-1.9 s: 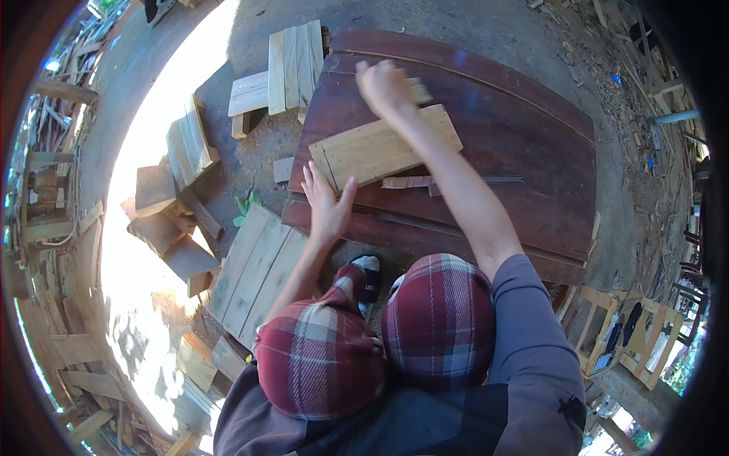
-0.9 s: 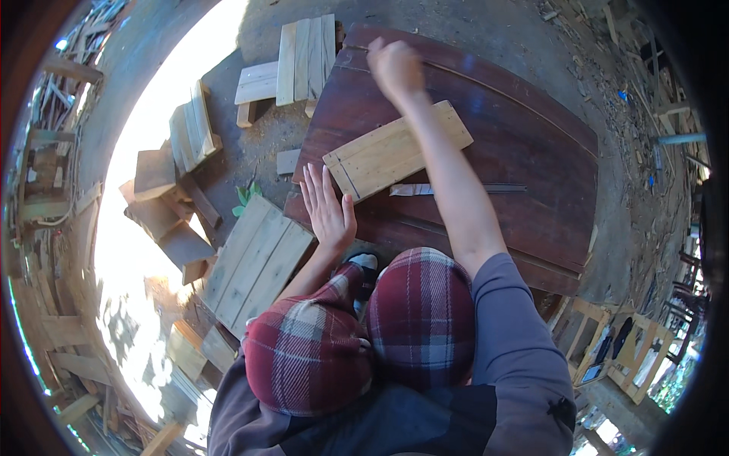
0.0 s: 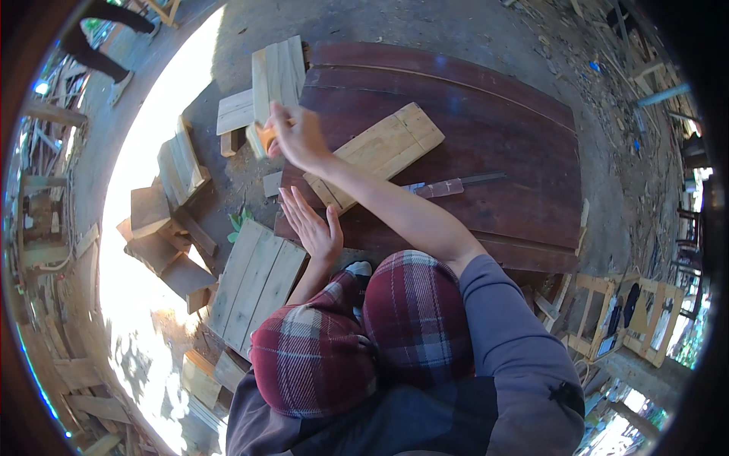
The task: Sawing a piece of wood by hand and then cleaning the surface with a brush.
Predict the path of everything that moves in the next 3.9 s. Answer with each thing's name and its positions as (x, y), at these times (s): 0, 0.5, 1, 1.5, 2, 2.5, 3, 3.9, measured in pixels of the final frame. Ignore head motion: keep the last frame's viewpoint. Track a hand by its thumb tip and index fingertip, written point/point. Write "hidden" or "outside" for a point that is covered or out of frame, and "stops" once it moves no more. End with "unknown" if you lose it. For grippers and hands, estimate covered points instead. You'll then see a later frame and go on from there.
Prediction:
paintbrush with orange handle: (264, 138) (561, 256) (522, 305) (519, 301) (540, 313) stops
light wooden block with pencil lines: (376, 156) (376, 156) (376, 156) (384, 156) (386, 157) (366, 142) (470, 177) (475, 182)
small reddish plastic case: (440, 189) (440, 189) (440, 189) (440, 189) (440, 189) (445, 174) (538, 217) hidden
left hand: (331, 206)/(292, 189) (341, 204)/(297, 184) (325, 190)/(286, 168) (357, 167)/(326, 127) (369, 173)/(341, 120) (351, 169)/(323, 110) (439, 196)/(449, 135) (449, 197)/(450, 147)
right hand: (276, 103)/(272, 132) (596, 251)/(576, 252) (540, 303)/(532, 305) (538, 316)/(535, 316) (438, 209)/(444, 195) (411, 177)/(427, 176) (528, 228)/(532, 217) (526, 239)/(517, 254)

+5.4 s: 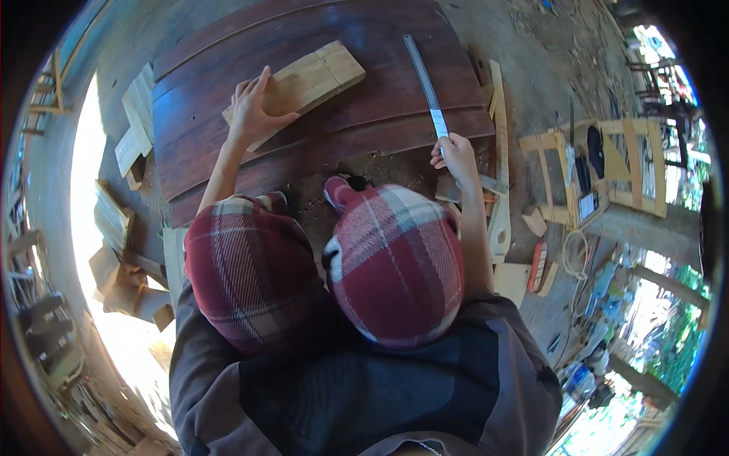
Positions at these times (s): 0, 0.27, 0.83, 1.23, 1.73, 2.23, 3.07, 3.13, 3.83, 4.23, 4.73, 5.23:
light wooden block with pencil lines: (296, 92) (294, 89) (291, 87) (290, 86) (287, 85) (291, 85) (285, 81) (280, 84) (287, 80) stops
narrow hand saw with white handle: (429, 95) (427, 80) (355, 88) (362, 98) (332, 74) (352, 96) (330, 74) (332, 78) (320, 51) (346, 94) (344, 92) (324, 59)
left hand: (290, 112)/(261, 67) (289, 110)/(272, 63) (294, 107)/(269, 66) (295, 106)/(271, 66) (294, 107)/(268, 67) (296, 108)/(271, 67) (282, 105)/(257, 67) (282, 93)/(255, 69) (292, 57)/(281, 55) stops
right hand: (434, 138)/(430, 140) (440, 115)/(431, 121) (386, 134)/(389, 122) (394, 148)/(398, 134) (363, 115)/(367, 109) (380, 143)/(386, 142) (361, 122)/(365, 114) (364, 130)/(369, 123) (346, 89)/(354, 91) (363, 140)/(374, 142) (368, 137)/(381, 142) (344, 93)/(356, 100)

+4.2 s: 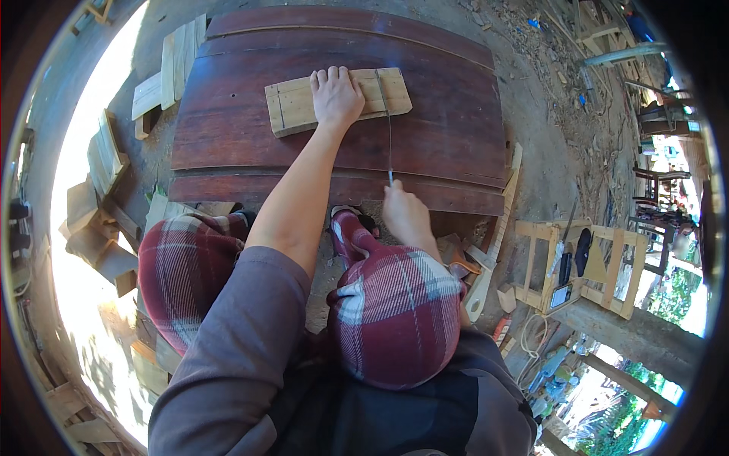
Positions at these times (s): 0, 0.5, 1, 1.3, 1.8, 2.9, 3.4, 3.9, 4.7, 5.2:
narrow hand saw with white handle: (390, 139) (389, 137) (381, 96) (392, 143) (393, 135) (392, 137) (392, 131) (393, 129) (386, 98) (384, 88)
right hand: (389, 188)/(396, 193) (395, 188)/(402, 196) (387, 138)/(393, 147) (390, 192)/(398, 200) (403, 183)/(409, 190) (387, 182)/(392, 196) (398, 179)/(403, 182) (396, 178)/(402, 179) (392, 147)/(396, 146) (392, 143)/(396, 144)

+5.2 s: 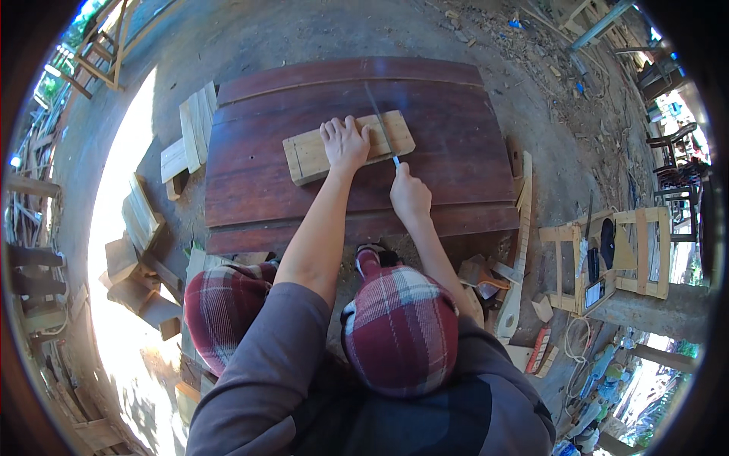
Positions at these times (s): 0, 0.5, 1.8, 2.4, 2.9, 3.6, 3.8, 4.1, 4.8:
narrow hand saw with white handle: (383, 130) (381, 134) (389, 136) (386, 139) (389, 148) (384, 139) (390, 155) (394, 160) (389, 145)
right hand: (400, 180)/(403, 180) (397, 182)/(401, 181) (397, 186)/(401, 186) (399, 185)/(404, 188) (402, 192)/(408, 195) (397, 184)/(403, 188) (402, 199)/(409, 201) (402, 205)/(410, 207) (402, 193)/(410, 194)

